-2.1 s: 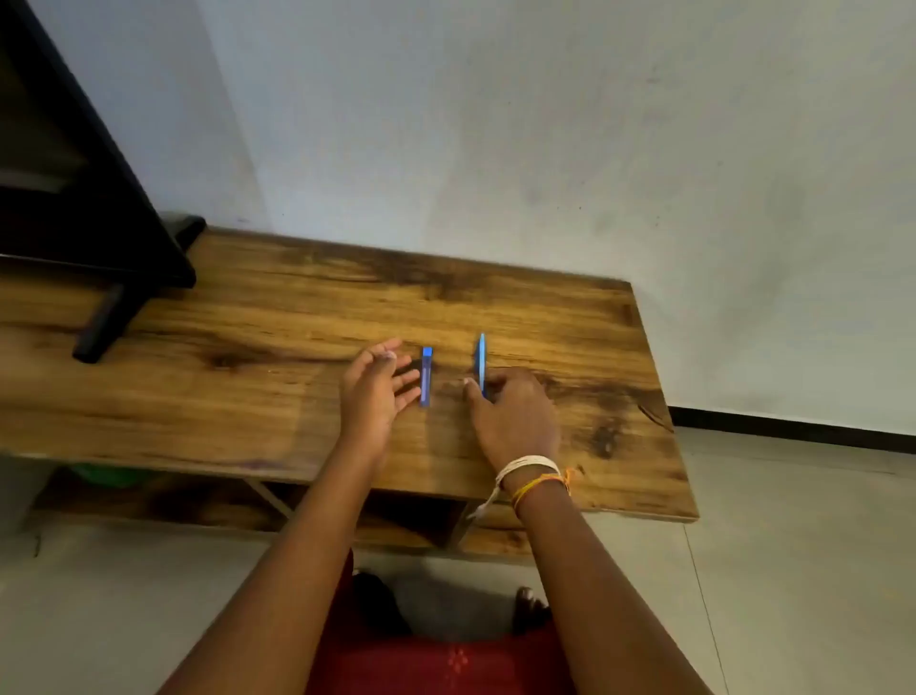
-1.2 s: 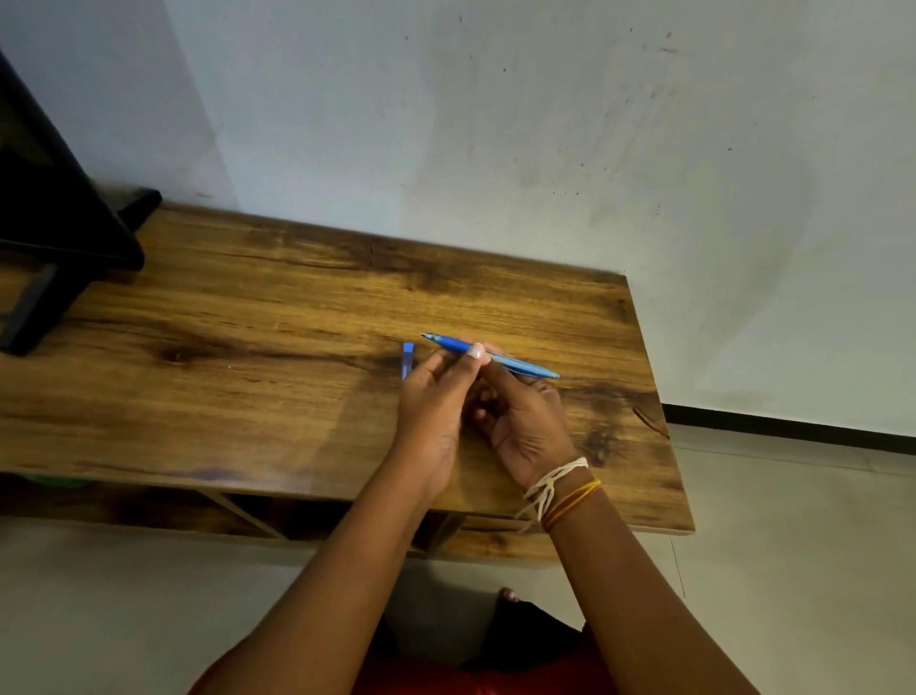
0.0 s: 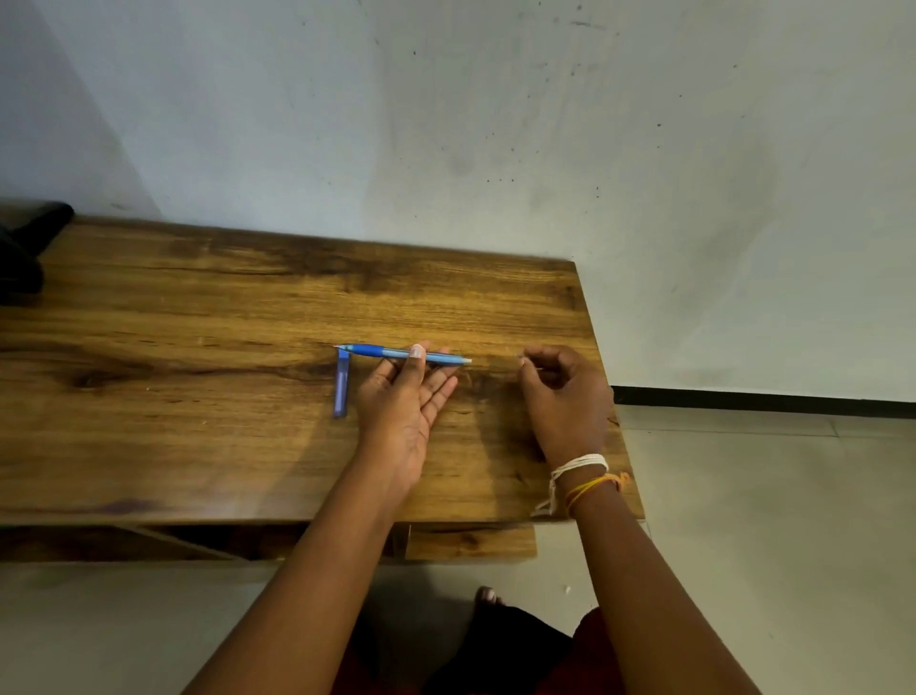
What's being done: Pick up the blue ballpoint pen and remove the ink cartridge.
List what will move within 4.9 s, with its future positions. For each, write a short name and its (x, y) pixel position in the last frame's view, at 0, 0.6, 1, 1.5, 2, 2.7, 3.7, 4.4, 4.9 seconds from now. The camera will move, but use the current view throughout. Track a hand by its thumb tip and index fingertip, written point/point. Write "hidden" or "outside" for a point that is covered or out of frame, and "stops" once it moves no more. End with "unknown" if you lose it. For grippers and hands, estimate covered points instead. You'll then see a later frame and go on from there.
blue mechanical pencil: (404, 354) (392, 356) (393, 356) (388, 358) (399, 356) (398, 356) (417, 354) (448, 329) (422, 338)
clear blue pencil end cap: (524, 358) (503, 369) (504, 371) stops
tiny white eraser: (467, 361) (455, 364) (452, 366) (469, 370) (546, 373) stops
left hand: (420, 349)/(428, 344) (409, 350)/(418, 349) (409, 347)/(418, 348) (404, 348)/(413, 350) (416, 350)/(425, 351) (415, 348)/(423, 350) (398, 343)/(408, 346) (397, 343)/(397, 341) (369, 384)/(335, 375)
right hand: (525, 359)/(527, 347) (504, 371)/(513, 360) (455, 371)/(452, 362) (471, 371)/(468, 370) (547, 369)/(553, 364) (556, 358)/(558, 354) (482, 360)/(478, 351) (483, 349)/(489, 342) (435, 365)/(450, 367)

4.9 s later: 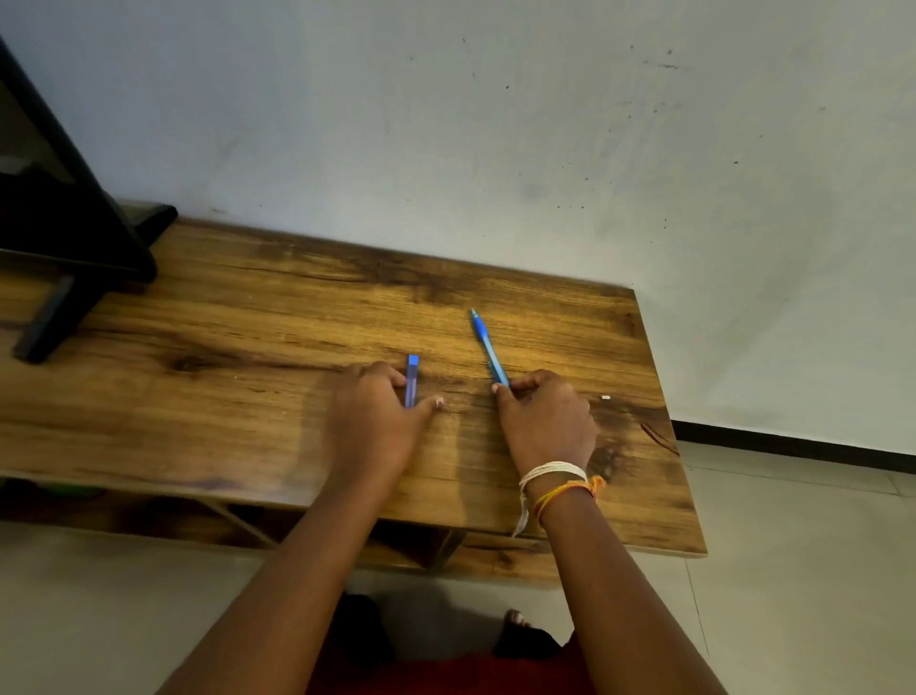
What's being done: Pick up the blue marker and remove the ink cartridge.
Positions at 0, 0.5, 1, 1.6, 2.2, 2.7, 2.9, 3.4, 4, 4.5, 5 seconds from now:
blue mechanical pencil: (490, 351) (425, 343) stops
translucent purple lead case: (411, 384) (417, 384) (337, 355) (322, 359) (308, 361) (307, 355) (308, 352) (327, 353) (313, 352) (312, 351) (307, 347)
small blue lead case cap: (414, 360) (463, 374) (406, 367) (398, 370) (410, 371) stops
left hand: (438, 391)/(406, 379) (436, 386)/(433, 373) (390, 354)/(398, 355) (383, 358)/(390, 358) (370, 355)/(390, 360) (367, 353)/(381, 358) (375, 353)/(381, 353) (386, 352)/(391, 361) (375, 350)/(378, 354) (375, 350)/(377, 353) (375, 345)/(385, 348)
right hand: (501, 378)/(514, 381) (464, 361)/(463, 358) (409, 369)/(415, 361) (401, 369)/(407, 362) (409, 369)/(410, 364) (421, 366)/(433, 365) (429, 358)/(425, 362) (408, 374)/(391, 371) (402, 371)/(395, 360) (401, 367)/(403, 356) (404, 356)/(411, 343)

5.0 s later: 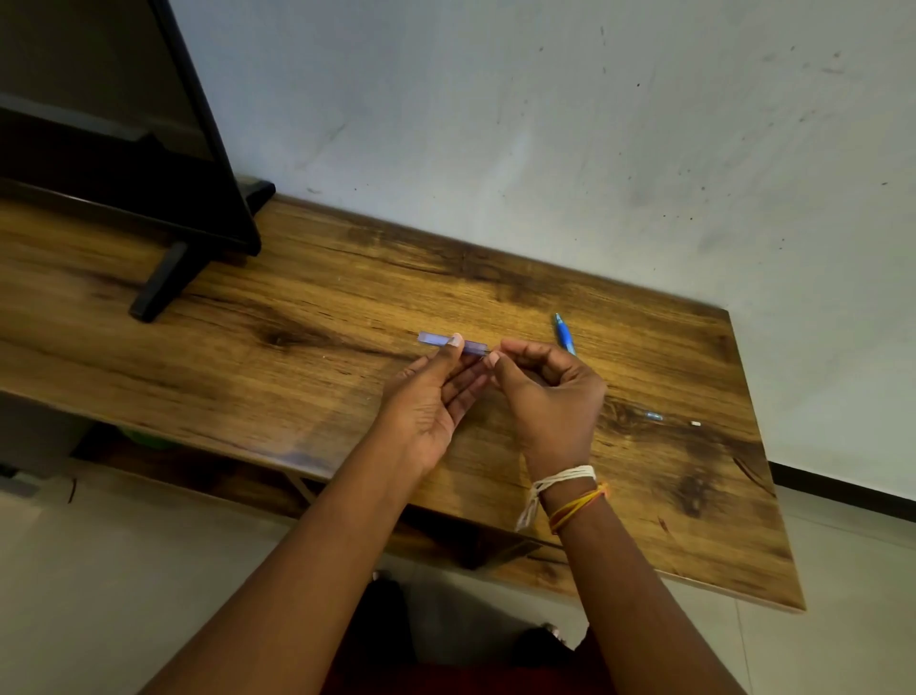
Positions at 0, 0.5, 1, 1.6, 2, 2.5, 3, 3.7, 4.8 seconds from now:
translucent purple lead case: (452, 342) (443, 338) (447, 340) (473, 352) (495, 373) (484, 385) (476, 389) (472, 404) (467, 396)
thin dark pencil lead: hidden (487, 345) (503, 344) (515, 344) (518, 345) hidden hidden hidden (538, 349)
left hand: (465, 342)/(475, 346) (455, 335)/(470, 340) (463, 338)/(473, 339) (489, 349)/(493, 346) (509, 363)/(512, 344) (502, 353)/(506, 355) (495, 348)/(497, 355) (497, 349)/(499, 356) (488, 354)/(490, 344)
right hand: (494, 356)/(504, 343) (504, 349)/(509, 338) (530, 343)/(531, 333) (525, 345)/(539, 325) (529, 340)/(540, 329) (514, 343)/(529, 331) (508, 346)/(519, 330) (510, 344)/(526, 328) (565, 338)/(583, 335)

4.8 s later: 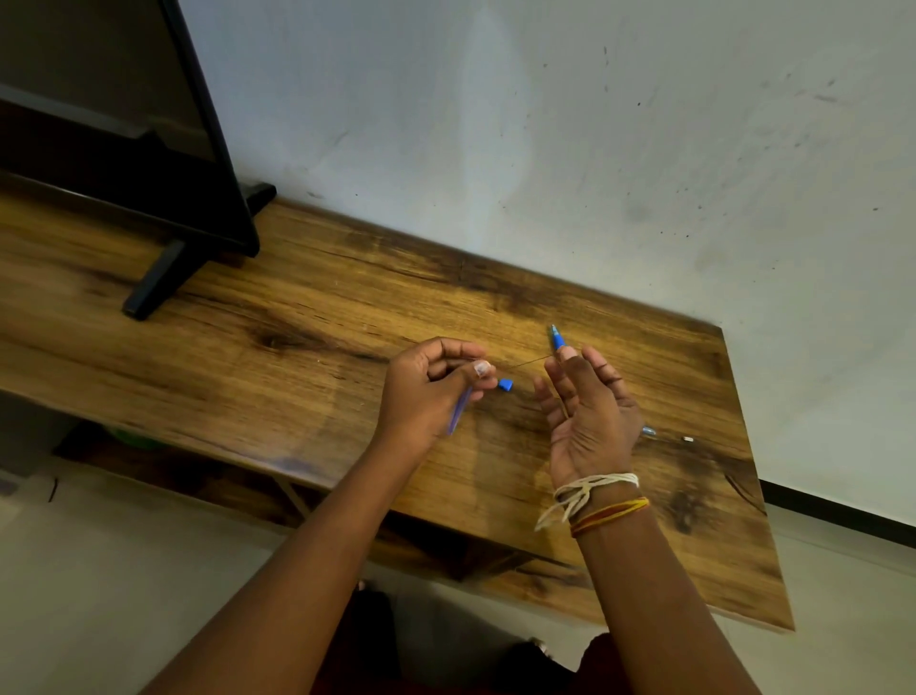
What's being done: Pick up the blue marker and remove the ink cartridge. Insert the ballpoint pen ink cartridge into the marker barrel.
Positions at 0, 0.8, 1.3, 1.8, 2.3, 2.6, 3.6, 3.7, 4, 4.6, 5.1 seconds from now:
blue mechanical pencil: (558, 341) (558, 341) (558, 341) (594, 377) (595, 371) (575, 336) (530, 340) (532, 339) (529, 338) (541, 350) (556, 354)
translucent purple lead case: (461, 406) (440, 403) (428, 402) stops
thin dark pencil lead: (532, 361) (550, 369) hidden hidden hidden hidden (583, 361) (583, 361) (580, 359) hidden hidden
left hand: (483, 364)/(485, 354) (476, 372)/(480, 355) (568, 402)/(572, 394) (585, 389)/(560, 393) (576, 375)/(568, 392) (575, 356)/(587, 364) (548, 338)/(562, 349) (548, 338)/(561, 350) (548, 336)/(561, 348) (564, 345)/(568, 356) (577, 354)/(589, 364)
right hand: (560, 351)/(578, 348) (579, 357)/(597, 353) (664, 391)/(682, 389) (686, 408)/(698, 401) (665, 394)/(676, 386) (646, 374)/(651, 367) (606, 366)/(618, 359) (607, 366)/(618, 359) (604, 366)/(614, 359) (582, 362)/(601, 341) (644, 371)/(651, 353)

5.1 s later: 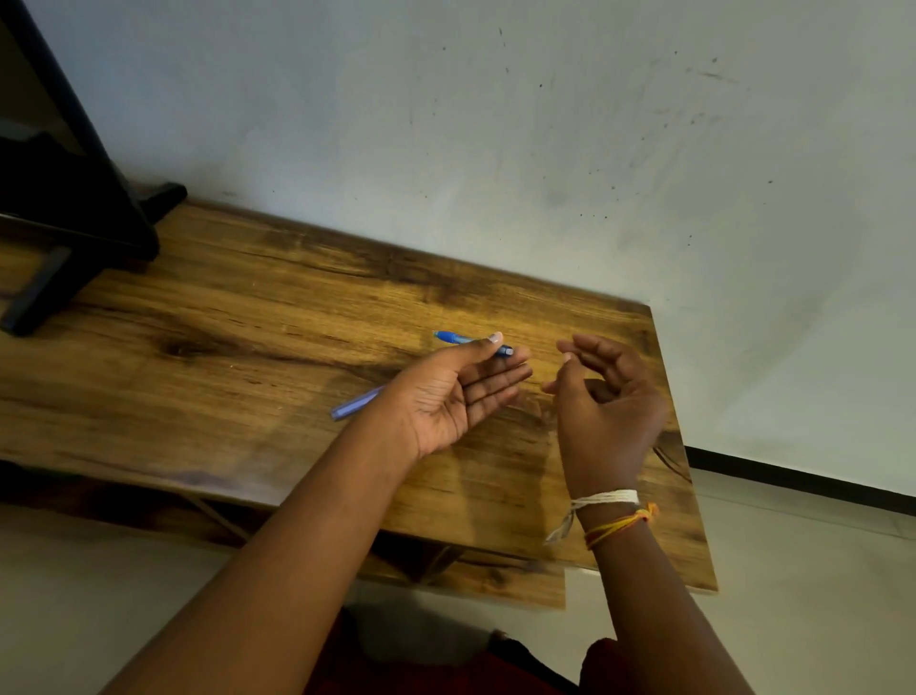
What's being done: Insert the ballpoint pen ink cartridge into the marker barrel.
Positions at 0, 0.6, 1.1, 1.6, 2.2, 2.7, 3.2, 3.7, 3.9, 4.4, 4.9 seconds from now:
blue mechanical pencil: (472, 342) (520, 358) (501, 347) (491, 344) (478, 343) (478, 346) (473, 343) (474, 349) (474, 349) (478, 348) (482, 354)
clear blue pencil end cap: (580, 413) (580, 413) (580, 413) (580, 413) (580, 413) (580, 413) (565, 414) (538, 375) stops
tiny white eraser: hidden hidden (541, 373) (535, 373) (528, 380) (528, 369) (519, 372) (530, 372) (532, 369) (537, 368) hidden
left hand: (506, 342)/(519, 351) (536, 366)/(550, 378) (528, 355)/(534, 367) (523, 355)/(528, 362) (519, 363)/(522, 368) (516, 356)/(524, 366) (511, 354)/(519, 365) (518, 356)/(519, 363) (520, 357)/(522, 361) (526, 355)/(528, 359) (529, 361)/(533, 363)
right hand: (573, 355)/(578, 335) (619, 409)/(617, 403) (547, 372)/(541, 356) (537, 371)/(548, 357) (533, 378)/(538, 371) (581, 368)/(588, 360) (566, 409)/(570, 404) (537, 382)/(535, 363) (539, 378)/(537, 362) (545, 374)/(545, 360) (538, 376)/(540, 368)

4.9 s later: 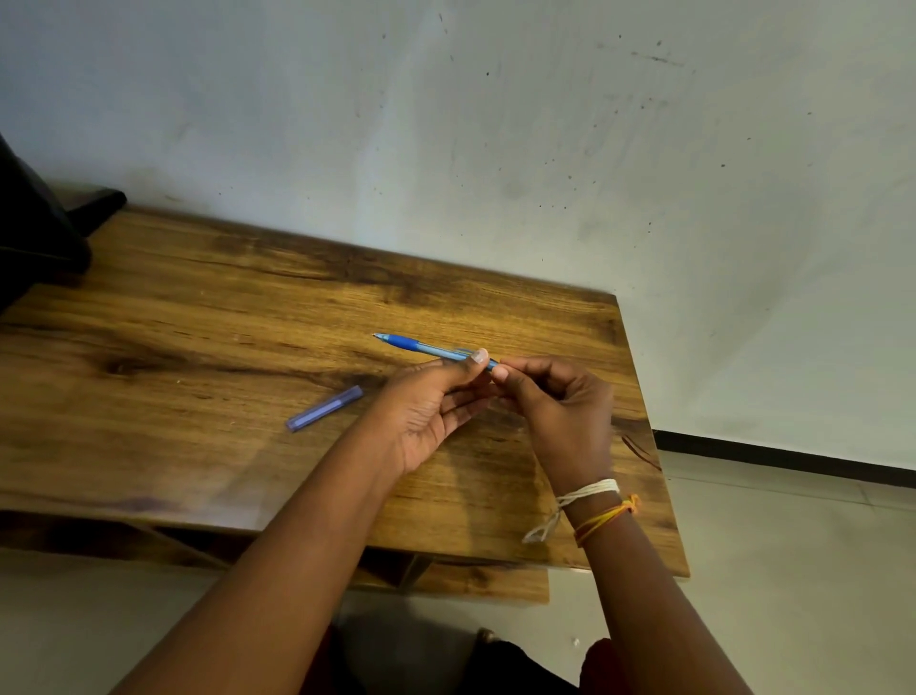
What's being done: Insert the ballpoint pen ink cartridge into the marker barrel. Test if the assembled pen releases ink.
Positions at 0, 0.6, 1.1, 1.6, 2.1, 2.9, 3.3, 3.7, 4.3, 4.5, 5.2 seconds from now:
blue mechanical pencil: (439, 353) (477, 349) (460, 358) (548, 367) (582, 386) (576, 375) (580, 374) (572, 378) stops
clear blue pencil end cap: (499, 368) (533, 367) (524, 363) (612, 364) (649, 368) (634, 337) (644, 342) (637, 349) stops
left hand: (487, 357)/(491, 359) (502, 359)/(506, 365) (454, 341)/(460, 351) (448, 339)/(484, 370) (441, 371)/(502, 421) (450, 377)/(505, 430) (450, 376)/(507, 430) (445, 376)/(506, 430) (450, 373)/(506, 428) (455, 375)/(506, 428) (457, 379)/(505, 429)
right hand: (497, 372)/(499, 363) (516, 371)/(521, 355) (508, 367)/(507, 357) (586, 345)/(570, 344) (656, 352)/(621, 379) (639, 314)/(611, 360) (646, 319)/(618, 363) (640, 329)/(611, 367) (639, 334)/(612, 370) stops

